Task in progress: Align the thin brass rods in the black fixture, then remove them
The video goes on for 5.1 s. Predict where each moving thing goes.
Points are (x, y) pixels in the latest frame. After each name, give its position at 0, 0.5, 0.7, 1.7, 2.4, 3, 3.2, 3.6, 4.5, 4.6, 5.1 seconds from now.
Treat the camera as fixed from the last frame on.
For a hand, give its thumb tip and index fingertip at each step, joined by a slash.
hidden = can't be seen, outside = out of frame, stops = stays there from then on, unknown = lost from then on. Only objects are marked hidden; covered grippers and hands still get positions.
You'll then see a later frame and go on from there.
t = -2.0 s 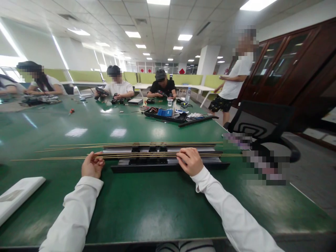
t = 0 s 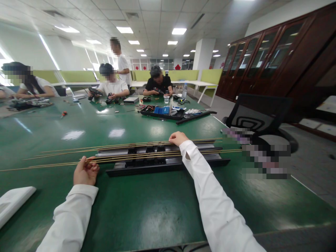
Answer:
thin brass rod: (138, 144) (140, 143) (140, 144) (142, 144) (141, 144) (144, 143) (145, 143) (145, 143) (147, 142) stops

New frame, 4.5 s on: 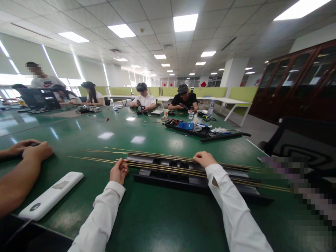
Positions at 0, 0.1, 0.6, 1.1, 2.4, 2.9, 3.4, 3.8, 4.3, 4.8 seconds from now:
thin brass rod: (176, 157) (176, 157) (177, 157) (177, 156) (180, 157) (181, 157) (182, 157) (182, 157) (185, 158) (186, 158)

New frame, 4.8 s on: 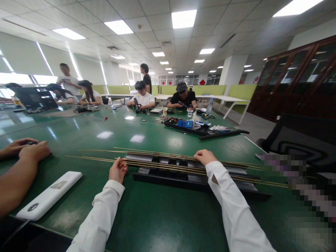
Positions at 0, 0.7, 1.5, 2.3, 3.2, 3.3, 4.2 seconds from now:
thin brass rod: (185, 156) (186, 155) (188, 156) (189, 156) (193, 157) stops

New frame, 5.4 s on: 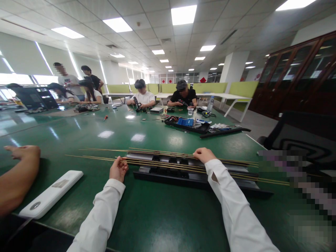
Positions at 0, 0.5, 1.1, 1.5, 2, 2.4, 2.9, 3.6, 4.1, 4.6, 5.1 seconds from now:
thin brass rod: (198, 155) (200, 155) (201, 156) (202, 156) (203, 157) (204, 157) (205, 156) (206, 156) (208, 157) (210, 157) (211, 157)

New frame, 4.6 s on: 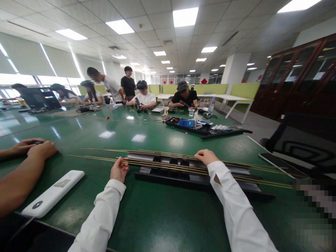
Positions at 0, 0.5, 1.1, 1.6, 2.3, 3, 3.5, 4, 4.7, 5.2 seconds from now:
thin brass rod: (211, 158) (212, 158) (213, 159) (214, 159) (216, 159) (217, 159) (219, 160) (219, 160) (221, 160) (223, 161)
right hand: (196, 156)/(196, 159) (197, 156)/(197, 160) (198, 157)/(198, 160) (198, 156)/(199, 160) (199, 157)/(200, 160) (201, 151)/(200, 152) (193, 155)/(192, 157) (193, 155)/(193, 158) (196, 156)/(195, 158) (197, 156)/(197, 159)

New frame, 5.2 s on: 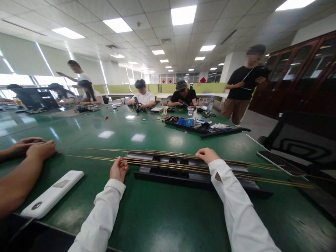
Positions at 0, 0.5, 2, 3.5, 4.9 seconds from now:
right hand: (197, 155)/(197, 157) (198, 155)/(199, 158) (193, 149)/(193, 152) (195, 155)/(194, 156) (189, 150)/(192, 157)

